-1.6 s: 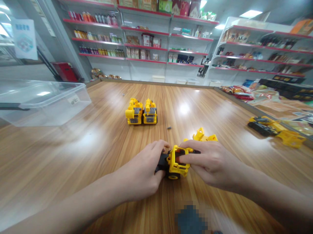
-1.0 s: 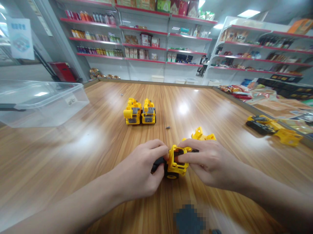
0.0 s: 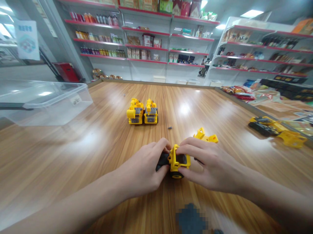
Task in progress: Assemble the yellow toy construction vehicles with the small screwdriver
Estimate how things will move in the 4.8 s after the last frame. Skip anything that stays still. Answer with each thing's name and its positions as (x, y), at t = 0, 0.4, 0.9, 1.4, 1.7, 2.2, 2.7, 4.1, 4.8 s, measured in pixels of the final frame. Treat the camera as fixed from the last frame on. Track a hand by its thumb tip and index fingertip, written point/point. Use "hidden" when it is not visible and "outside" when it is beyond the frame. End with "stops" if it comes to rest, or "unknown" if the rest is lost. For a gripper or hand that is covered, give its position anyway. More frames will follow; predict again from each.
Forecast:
yellow toy truck with black chassis: (174, 162) (174, 162) (173, 163) (170, 162) (165, 148) (157, 145) (157, 145) (165, 160) (164, 160)
small black screwdriver: hidden hidden (198, 155) (198, 150) (196, 146) (186, 152) (183, 159) hidden (193, 165)
left hand: (167, 166)/(174, 155) (165, 166)/(172, 164) (163, 170)/(170, 165) (162, 175)/(175, 163) (170, 164)/(170, 146) (155, 130)/(165, 135) (155, 131)/(170, 137) (166, 144)/(177, 152) (167, 146)/(177, 148)
right hand: (183, 169)/(177, 156) (182, 170)/(178, 163) (181, 169)/(178, 153) (180, 165)/(180, 147) (187, 146)/(184, 141) (187, 152)/(181, 152) (186, 158)/(181, 160) (190, 164)/(173, 155) (183, 171)/(174, 162)

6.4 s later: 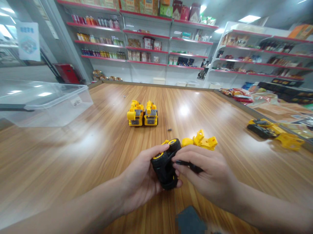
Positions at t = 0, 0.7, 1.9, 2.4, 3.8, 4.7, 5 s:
yellow toy truck with black chassis: (166, 163) (164, 160) (170, 163) (165, 160) (167, 163) (163, 157) (164, 159)
small black screwdriver: (191, 166) (191, 164) (190, 163) (195, 157) (187, 164) (195, 155) (195, 155)
left hand: (169, 149)/(180, 154) (166, 146)/(175, 150) (176, 151)/(178, 151) (167, 147)/(178, 149) (171, 150)/(180, 151) (164, 144)/(173, 146) (165, 146)/(176, 148)
right hand: (180, 165)/(173, 165) (181, 165)/(173, 157) (177, 164)/(178, 170) (188, 158)/(184, 158) (174, 165)/(174, 166) (182, 157)/(181, 154) (179, 157)/(179, 155)

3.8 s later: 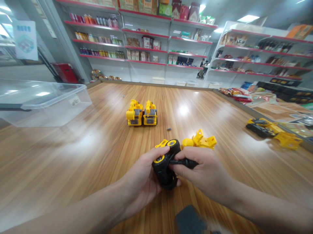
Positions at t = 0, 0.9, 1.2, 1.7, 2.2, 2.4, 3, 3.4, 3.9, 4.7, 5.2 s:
yellow toy truck with black chassis: (166, 163) (162, 157) (163, 159) (164, 161) (167, 163) (168, 164) (170, 163) (168, 161) (168, 162) (163, 159) (161, 157)
small black screwdriver: (186, 163) (194, 155) (194, 155) (189, 160) (190, 164) (191, 164) (191, 169) (191, 166) (191, 166) (190, 156) (183, 154)
left hand: (170, 150)/(179, 151) (163, 143)/(172, 146) (164, 145)/(175, 148) (167, 148)/(175, 150) (173, 150)/(176, 149) (172, 151)/(176, 149) (176, 151)/(177, 147) (174, 150)/(174, 148) (174, 150)/(175, 147) (163, 144)/(173, 147) (162, 143)/(171, 144)
right hand: (174, 165)/(173, 166) (181, 156)/(180, 153) (178, 157)/(178, 155) (176, 159)/(175, 159) (177, 165)/(177, 168) (178, 167)/(177, 172) (180, 170)/(180, 179) (180, 166)/(177, 175) (180, 168)/(174, 173) (182, 157)/(179, 153) (187, 160)/(176, 144)

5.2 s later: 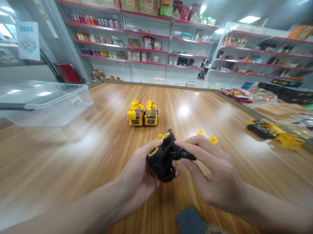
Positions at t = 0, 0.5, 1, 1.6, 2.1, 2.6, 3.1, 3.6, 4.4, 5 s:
yellow toy truck with black chassis: (162, 157) (162, 156) (163, 156) (165, 143) (167, 144) (171, 147) (172, 149) (172, 148) (172, 149) (167, 145)
small black screwdriver: (185, 155) (187, 153) (185, 155) (187, 155) hidden hidden hidden hidden hidden (191, 151)
left hand: (163, 143)/(172, 145) (163, 142)/(172, 145) (164, 144)/(172, 146) (178, 155)/(163, 139) (176, 159)/(168, 143) (178, 162)/(175, 146) (176, 167)/(174, 148) (176, 166)/(172, 148) (176, 168)/(172, 148) (173, 155)/(166, 142)
right hand: (188, 161)/(178, 145) (189, 159)/(183, 149) (186, 159)/(180, 150) (179, 154)/(173, 148) (181, 153)/(176, 148) (180, 157)/(178, 154) (181, 156)/(183, 162) (182, 160)/(184, 165) (184, 161)/(186, 165) (188, 142)/(194, 160)

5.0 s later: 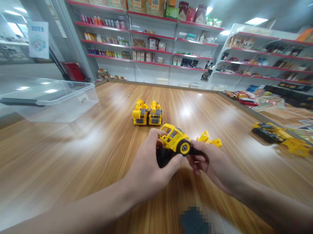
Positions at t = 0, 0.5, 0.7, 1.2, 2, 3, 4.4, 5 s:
yellow toy truck with black chassis: (172, 144) (169, 155) (171, 159) (171, 163) (178, 177) (167, 158) (165, 164) (169, 167)
small black screwdriver: (196, 152) (203, 174) (209, 187) (206, 147) hidden hidden hidden hidden
gray toy roof panel: (195, 221) (195, 221) (195, 221) (195, 221) (195, 221) (195, 221) hidden (204, 141)
small gray screw: hidden outside outside outside hidden (188, 176) (186, 174) hidden
left hand: (178, 155)/(171, 141) (174, 155)/(173, 145) (173, 154)/(172, 144) (169, 154)/(169, 146) (179, 168)/(173, 167) (165, 148)/(165, 138) (165, 157)/(171, 144) (178, 147)/(177, 150)
right hand: (193, 142)/(199, 161) (204, 185)/(205, 191) (218, 197)/(213, 217) (197, 148)/(194, 152) outside (193, 182)/(185, 179) outside (198, 136)/(189, 142)

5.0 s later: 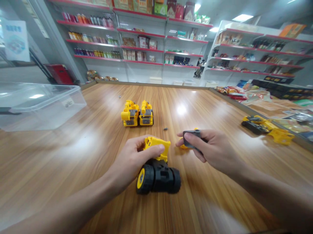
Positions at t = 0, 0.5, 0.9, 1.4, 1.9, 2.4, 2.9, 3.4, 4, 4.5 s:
yellow toy truck with black chassis: (157, 168) (163, 191) (165, 194) (165, 198) (159, 191) (154, 195) (149, 200) (148, 201) (150, 196) (149, 183)
small black screwdriver: hidden hidden hidden hidden hidden (210, 165) (203, 162) (200, 167) hidden hidden
gray toy roof panel: (192, 138) (180, 153) (180, 164) (178, 167) (179, 154) (179, 165) (179, 171) (177, 175) (174, 170) (167, 158)
left hand: (166, 146)/(166, 149) (177, 170)/(176, 174) (180, 179)/(177, 183) (187, 177)/(181, 185) (171, 147)/(182, 158) (170, 146)/(186, 165) (165, 145)/(188, 177) (170, 152)/(185, 181) (165, 156)/(175, 170) (161, 151)/(175, 166)
right hand: (186, 134)/(179, 140) (174, 154)/(171, 159) (181, 162)/(169, 155) (180, 166)/(169, 156) (182, 162)/(168, 150) (189, 182)/(178, 162) (187, 187)/(173, 159) (183, 189)/(175, 173) (179, 176)/(169, 174) (181, 165)/(164, 152)

